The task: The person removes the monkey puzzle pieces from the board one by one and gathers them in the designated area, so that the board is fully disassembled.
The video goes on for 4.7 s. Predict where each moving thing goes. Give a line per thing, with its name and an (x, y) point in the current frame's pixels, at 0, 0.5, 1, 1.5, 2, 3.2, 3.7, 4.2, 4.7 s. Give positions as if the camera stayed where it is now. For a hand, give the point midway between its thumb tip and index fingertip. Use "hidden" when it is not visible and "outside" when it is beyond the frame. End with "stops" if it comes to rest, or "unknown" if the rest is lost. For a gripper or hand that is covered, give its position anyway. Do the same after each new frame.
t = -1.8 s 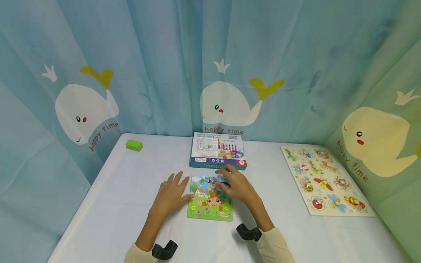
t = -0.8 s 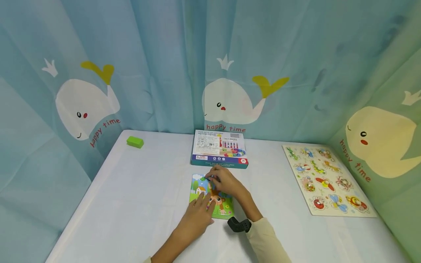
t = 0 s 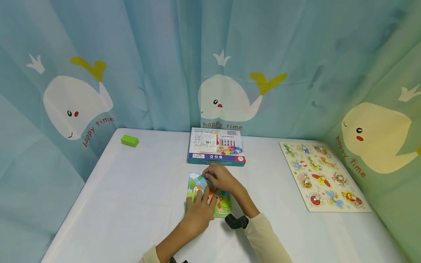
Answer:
puzzle piece with cloud and tree: (195, 180) (195, 180) (195, 180) (194, 179) (194, 177) (197, 177) (199, 177) (211, 172) (240, 179)
right hand: (213, 176) (211, 176) (207, 176) (204, 175) (201, 175) (205, 176) (207, 175) (220, 166) (251, 173)

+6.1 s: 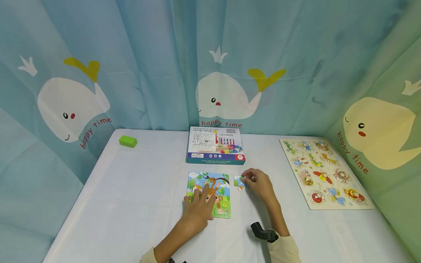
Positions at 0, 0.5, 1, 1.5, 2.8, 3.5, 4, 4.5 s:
right hand: (251, 178) (251, 177) (250, 177) (248, 174) (210, 178) (210, 178) (215, 178) (216, 178)

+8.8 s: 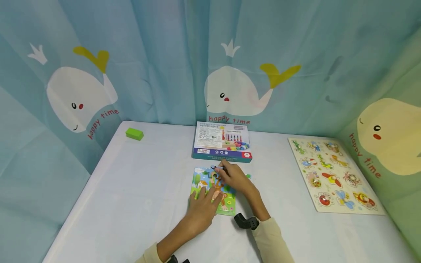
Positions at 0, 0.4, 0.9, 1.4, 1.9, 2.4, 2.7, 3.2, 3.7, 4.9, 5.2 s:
puzzle piece with monkey feet: (216, 172) (218, 172) (249, 168) (263, 181) (263, 181) (263, 181) (263, 181) (264, 181) stops
right hand: (225, 171) (228, 172) (260, 164) (275, 175) (275, 177) (275, 177) (276, 178) (277, 178) (277, 179) (233, 180) (231, 181)

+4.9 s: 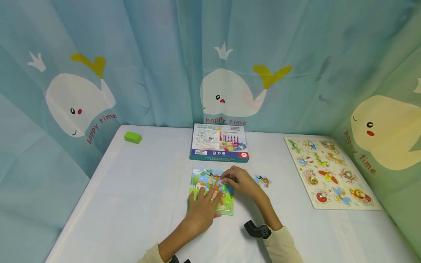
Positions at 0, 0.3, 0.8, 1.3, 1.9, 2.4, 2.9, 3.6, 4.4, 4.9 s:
puzzle piece with branch tip: (226, 181) (226, 181) (224, 180) (224, 179) (223, 177) (224, 177) (232, 170) (281, 172) (282, 183) (281, 184)
right hand: (231, 180) (228, 181) (227, 182) (226, 183) (226, 179) (228, 176) (239, 165) (291, 165) (291, 179) (291, 179)

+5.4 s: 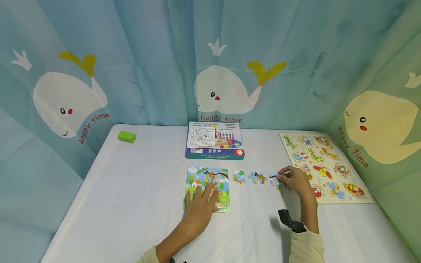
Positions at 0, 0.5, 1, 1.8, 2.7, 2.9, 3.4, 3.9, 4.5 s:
right hand: (287, 176) (282, 177) (282, 177) (283, 176) (282, 176) (283, 173) (244, 172) (210, 175) (207, 178)

